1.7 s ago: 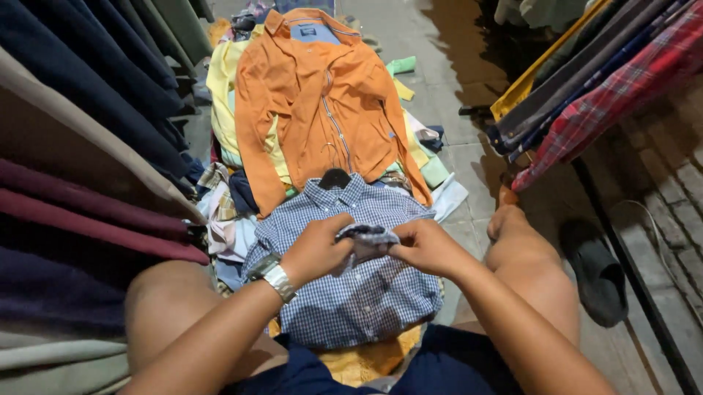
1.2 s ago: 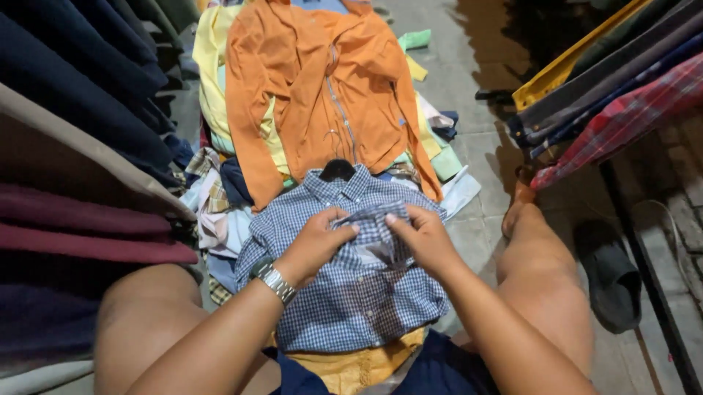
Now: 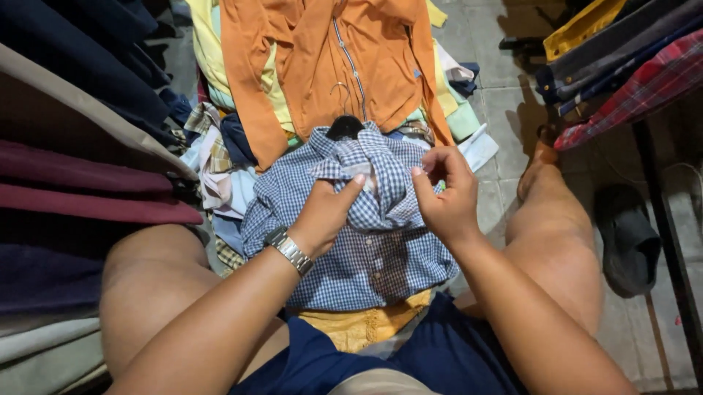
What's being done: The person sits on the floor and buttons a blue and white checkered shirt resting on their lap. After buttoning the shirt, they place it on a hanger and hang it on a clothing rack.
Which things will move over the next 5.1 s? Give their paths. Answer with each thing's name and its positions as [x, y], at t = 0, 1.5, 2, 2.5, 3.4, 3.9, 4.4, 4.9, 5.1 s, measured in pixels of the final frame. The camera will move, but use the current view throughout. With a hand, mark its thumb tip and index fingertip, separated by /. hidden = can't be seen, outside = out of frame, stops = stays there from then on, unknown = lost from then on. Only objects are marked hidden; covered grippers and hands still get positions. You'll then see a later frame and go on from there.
left hand: [365, 175]/[351, 166] [369, 187]/[351, 169] [372, 187]/[353, 167] [375, 193]/[352, 170] [366, 209]/[383, 183] [373, 196]/[377, 196] [374, 196]/[374, 206] [385, 217]/[368, 164] [361, 191]/[353, 152]
right hand: [414, 167]/[424, 162] [382, 179]/[383, 174] [378, 185]/[378, 180] [370, 195]/[367, 186] [373, 203]/[368, 198] [381, 193]/[378, 190] [384, 189]/[385, 188] [421, 165]/[421, 163] [426, 165]/[413, 153]

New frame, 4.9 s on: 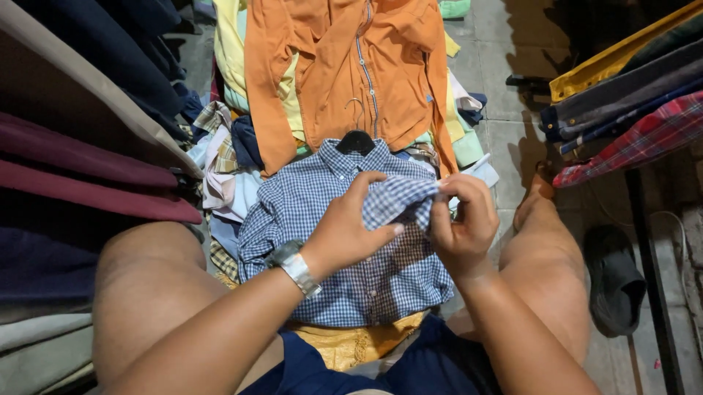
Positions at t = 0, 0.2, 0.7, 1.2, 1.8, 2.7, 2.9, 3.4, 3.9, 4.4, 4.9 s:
left hand: [400, 236]/[387, 181] [380, 207]/[374, 168] [375, 204]/[374, 170] [389, 229]/[392, 195] [368, 187]/[362, 189] [375, 200]/[369, 204] [376, 201]/[368, 205] [374, 203]/[363, 209] [387, 216]/[384, 194] [382, 217]/[388, 187] [384, 225]/[398, 185]
right hand: [443, 188]/[443, 186] [445, 188]/[435, 175] [402, 208]/[408, 187] [411, 191]/[412, 183] [408, 212]/[394, 200] [401, 214]/[386, 213] [398, 215]/[389, 213] [391, 211]/[386, 209] [397, 209]/[389, 203] [394, 210]/[389, 206] [403, 215]/[397, 220]

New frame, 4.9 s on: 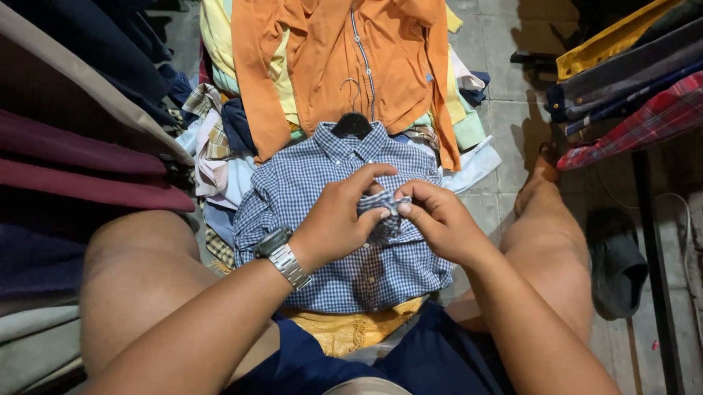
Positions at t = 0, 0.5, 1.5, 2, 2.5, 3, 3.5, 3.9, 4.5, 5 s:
left hand: [379, 214]/[394, 171] [381, 215]/[388, 172] [272, 309]/[271, 299] [272, 296]/[272, 296] [343, 211]/[338, 207] [371, 230]/[368, 177] [355, 174]/[348, 167] [395, 211]/[411, 193] [356, 167]/[349, 159] [346, 140]/[346, 144]
right hand: [399, 203]/[393, 208] [387, 208]/[384, 203] [377, 243]/[372, 218] [368, 252]/[362, 224] [362, 246]/[357, 236] [398, 188]/[404, 168] [408, 172]/[415, 161] [404, 173]/[402, 149] [420, 176]/[419, 159] [399, 181]/[415, 156]

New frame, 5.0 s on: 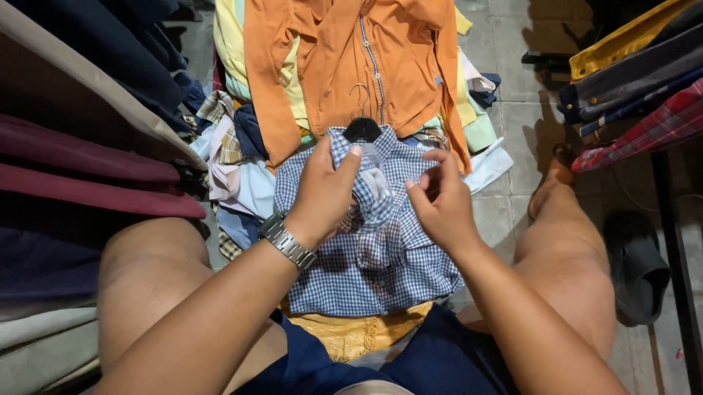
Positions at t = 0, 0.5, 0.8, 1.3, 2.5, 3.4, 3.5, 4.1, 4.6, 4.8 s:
left hand: [354, 145]/[355, 148] [346, 142]/[352, 141] [353, 152]/[360, 150] [386, 192]/[386, 158] [381, 194]/[387, 188] [381, 209]/[384, 201] [381, 207]/[386, 198] [384, 204]/[391, 202] [380, 195]/[381, 213] [379, 197]/[385, 217]
right hand: [408, 184]/[423, 159] [378, 212]/[371, 205] [378, 216]/[374, 210] [392, 191]/[384, 184] [396, 194]/[386, 198] [386, 201]/[380, 187] [388, 202]/[384, 195] [405, 192]/[393, 197] [404, 191]/[395, 197] [411, 194]/[398, 198]

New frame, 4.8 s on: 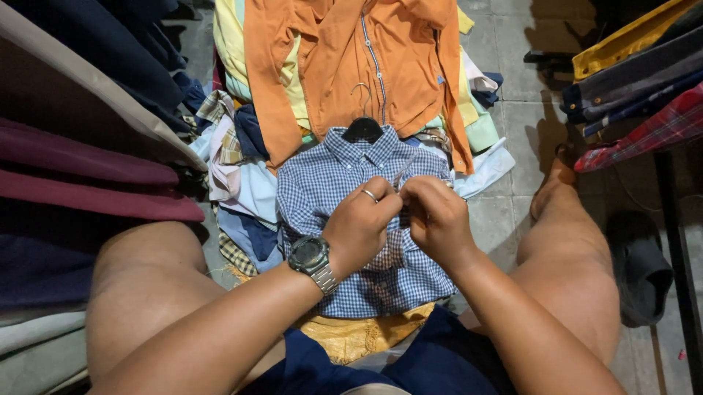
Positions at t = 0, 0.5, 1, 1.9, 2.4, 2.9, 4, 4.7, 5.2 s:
left hand: [382, 199]/[388, 219] [400, 200]/[403, 191] [393, 224]/[408, 193] [383, 173]/[384, 165] [358, 161]/[362, 160] [359, 170]/[364, 162] [391, 191]/[400, 179] [396, 201]/[406, 182] [391, 195]/[394, 186]
right hand: [414, 195]/[401, 199] [412, 192]/[405, 201] [398, 195]/[393, 209] [405, 204]/[404, 171] [396, 217]/[394, 192] [394, 203]/[388, 201] [406, 185]/[407, 182] [409, 184]/[410, 186] [407, 181]/[399, 179]

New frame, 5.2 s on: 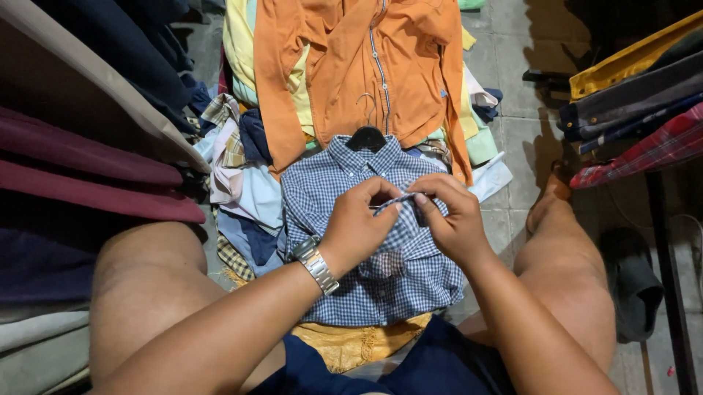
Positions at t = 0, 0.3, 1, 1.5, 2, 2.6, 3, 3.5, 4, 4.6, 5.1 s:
blue and white checkered shirt on black hanger: [372, 232] [374, 235] [370, 235] [373, 223] [374, 222] [421, 185] [532, 156] [582, 160] [577, 226] [670, 330] outside
left hand: [399, 204]/[402, 196] [393, 210]/[388, 200] [342, 237]/[341, 225] [357, 153]/[346, 134] [359, 152]/[349, 142] [440, 55]/outside outside outside unknown
right hand: [415, 192]/[408, 189] [423, 186]/[416, 182] [390, 229]/[395, 227] [402, 173]/[411, 150] [403, 180]/[406, 155] [494, 109]/[504, 69] outside outside unknown

